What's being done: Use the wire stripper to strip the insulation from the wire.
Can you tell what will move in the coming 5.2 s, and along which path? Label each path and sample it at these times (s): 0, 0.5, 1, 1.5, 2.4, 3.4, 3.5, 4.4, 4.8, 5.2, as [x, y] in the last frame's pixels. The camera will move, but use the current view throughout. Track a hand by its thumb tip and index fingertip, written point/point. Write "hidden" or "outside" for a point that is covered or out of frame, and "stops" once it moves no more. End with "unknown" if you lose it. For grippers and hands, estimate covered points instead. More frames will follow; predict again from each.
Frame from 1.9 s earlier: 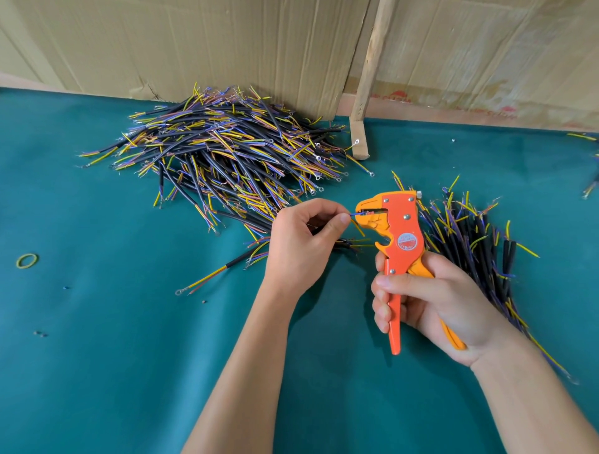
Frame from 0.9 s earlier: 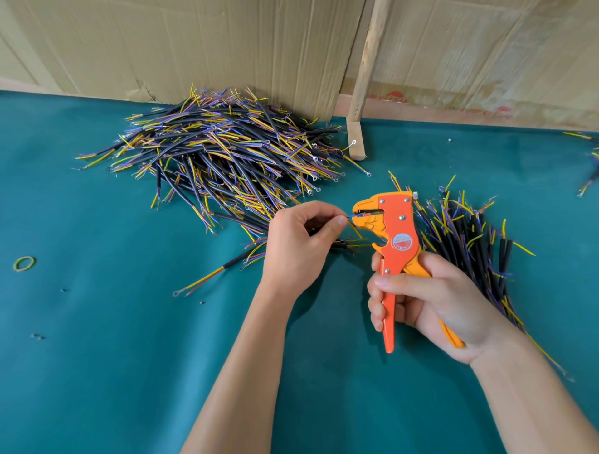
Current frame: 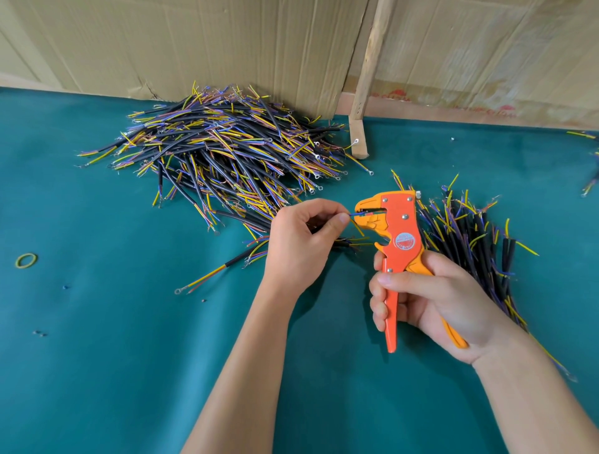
orange wire stripper: [402, 244] [404, 244] [408, 238] [433, 229] [443, 232] [435, 232] [435, 232] [443, 231] stops
black cable with colored wires: [344, 216] [345, 217] [340, 216] [340, 229] [348, 248] [343, 250] [342, 250] [341, 235] stops
left hand: [341, 217]/[345, 219] [342, 217]/[347, 219] [337, 222]/[345, 214] [366, 231]/[361, 231] [365, 259]/[370, 254] [367, 259]/[358, 260] [366, 260]/[356, 260] [368, 237]/[353, 242] [368, 239]/[370, 235] [362, 239]/[360, 250]
right hand: [377, 281]/[370, 266] [375, 276]/[373, 268] [369, 259]/[382, 270] [392, 258]/[385, 231] [414, 249]/[393, 236] [409, 252]/[387, 239] [410, 253]/[388, 239] [416, 254]/[395, 237] [420, 253]/[396, 236] [424, 249]/[395, 235]

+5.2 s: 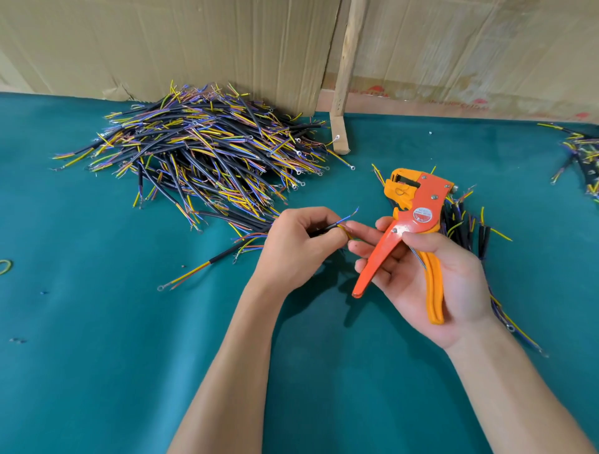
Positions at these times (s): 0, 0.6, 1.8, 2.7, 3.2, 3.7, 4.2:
orange wire stripper: [420, 219] [414, 220] [433, 217] [433, 218] [431, 217] [388, 238] [391, 240]
black cable with colored wires: [323, 229] [330, 225] [331, 245] [320, 239] [320, 232] [318, 217] [319, 218]
left hand: [344, 231]/[342, 242] [350, 210]/[342, 228] [355, 252]/[356, 253] [347, 252]/[336, 234] [345, 243]/[332, 236] [337, 224]/[328, 219] [335, 224]/[330, 221]
right hand: [401, 237]/[375, 225] [386, 243]/[368, 222] [400, 240]/[382, 224] [401, 238]/[384, 222] [399, 241]/[382, 219] [368, 268]/[347, 258] [367, 269]/[351, 262]

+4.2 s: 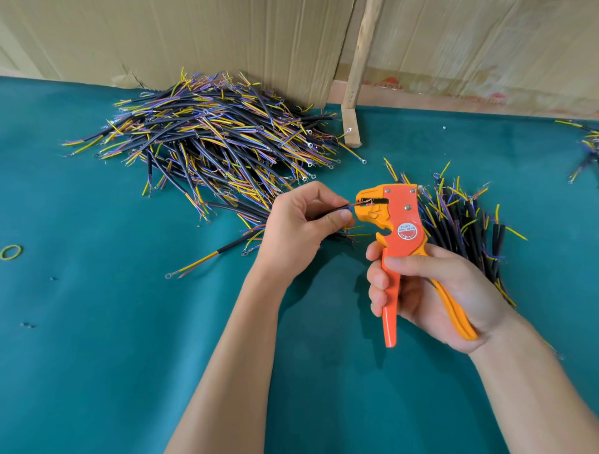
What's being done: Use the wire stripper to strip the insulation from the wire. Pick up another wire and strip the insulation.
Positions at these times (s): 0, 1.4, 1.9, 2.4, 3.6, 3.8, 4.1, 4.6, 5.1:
orange wire stripper: [405, 235] [405, 236] [403, 236] [404, 236] [454, 219] [456, 219] [488, 212] [485, 211] [480, 224]
black cable with colored wires: [330, 212] [330, 213] [331, 214] [331, 213] [342, 230] [337, 240] [351, 234] [377, 214] [402, 194]
left hand: [346, 217]/[342, 215] [347, 219]/[340, 219] [346, 220]/[341, 218] [347, 219]/[340, 218] [366, 236]/[369, 234] [365, 247]/[369, 247] [367, 238]/[370, 245] [343, 210]/[352, 197] [329, 233]/[328, 224]
right hand: [380, 264]/[363, 256] [379, 265]/[368, 258] [377, 263]/[368, 259] [377, 259]/[371, 260] [418, 236]/[403, 222] [424, 240]/[404, 230] [469, 234]/[427, 218] [458, 232]/[431, 205] [429, 242]/[435, 223]

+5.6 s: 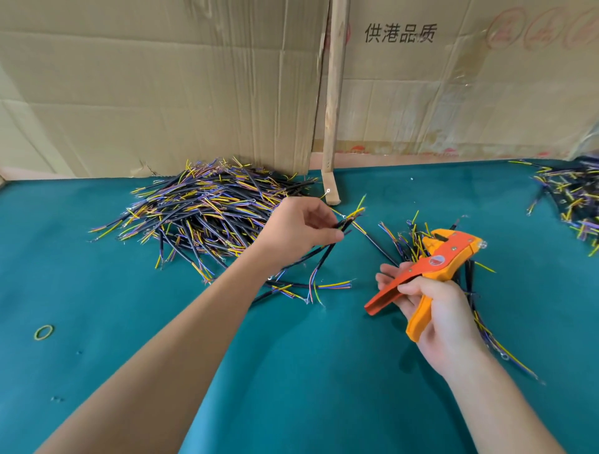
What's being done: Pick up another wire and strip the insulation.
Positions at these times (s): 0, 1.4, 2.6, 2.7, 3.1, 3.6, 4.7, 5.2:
orange wire stripper: [434, 265] [423, 264] [417, 264] [419, 264] [419, 263] [410, 266] [429, 263] [426, 266]
black cable with colored wires: [329, 231] [328, 286] [325, 291] [325, 290] [321, 284] [330, 283] [324, 252] [316, 269]
left hand: [338, 241]/[332, 230] [343, 278]/[350, 272] [341, 281]/[352, 283] [341, 281]/[353, 282] [338, 273]/[350, 272] [337, 284]/[344, 278] [312, 256]/[304, 248] [297, 204]/[296, 199]
right hand: [401, 290]/[400, 270] [399, 306]/[377, 265] [395, 306]/[370, 263] [396, 304]/[372, 263] [398, 303]/[372, 261] [389, 308]/[366, 271] [393, 291]/[389, 264] [392, 293]/[388, 269]

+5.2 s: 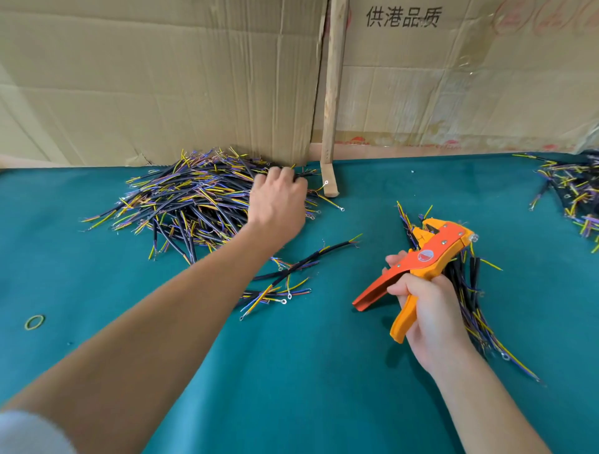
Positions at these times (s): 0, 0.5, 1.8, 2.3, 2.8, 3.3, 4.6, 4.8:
orange wire stripper: [424, 260] [425, 260] [444, 253] [440, 254] [455, 251] [361, 283] [373, 271] [369, 276]
black cable with ring terminal: hidden hidden [392, 261] [383, 266] [396, 265] [326, 311] [318, 309] [318, 311]
left hand: [293, 196]/[293, 190] [288, 179]/[289, 180] [281, 283]/[300, 265] [350, 298]/[365, 306] [360, 316]/[360, 322] [324, 270]/[335, 267] [319, 267]/[324, 267] [311, 267]/[320, 262]
right hand: [388, 287]/[384, 263] [391, 289]/[385, 264] [441, 294]/[411, 253] [428, 291]/[401, 257] [443, 287]/[415, 251] [362, 338]/[330, 301] [365, 318]/[339, 294] [358, 317]/[329, 292]

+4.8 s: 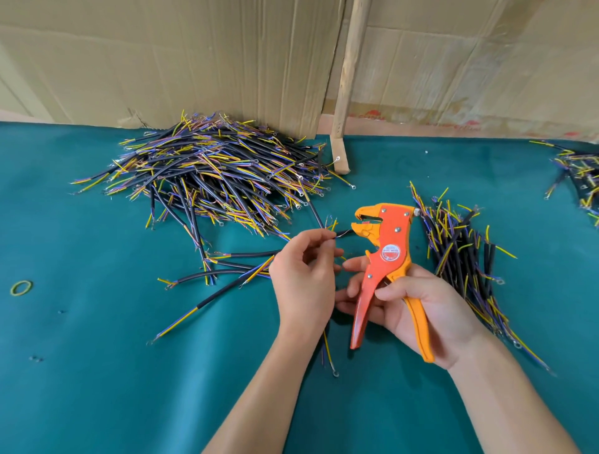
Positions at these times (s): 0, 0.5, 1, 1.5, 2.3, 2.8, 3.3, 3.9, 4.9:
orange wire stripper: [387, 256] [384, 263] [387, 264] [392, 266] [396, 265] [392, 266] [392, 268] [391, 268] [384, 267]
left hand: [322, 244]/[333, 240] [331, 245]/[327, 225] [335, 246]/[332, 233] [344, 250]/[336, 239] [339, 244]/[341, 249] [338, 245]/[341, 247] [339, 247]/[342, 247] [338, 247]/[342, 247] [330, 249]/[337, 242]
right hand: [374, 299]/[343, 272] [368, 287]/[348, 270] [368, 284]/[347, 273] [371, 283]/[356, 280] [370, 275]/[359, 282] [371, 280]/[357, 281] [365, 283]/[360, 286] [368, 282]/[360, 287] [348, 286]/[361, 289]

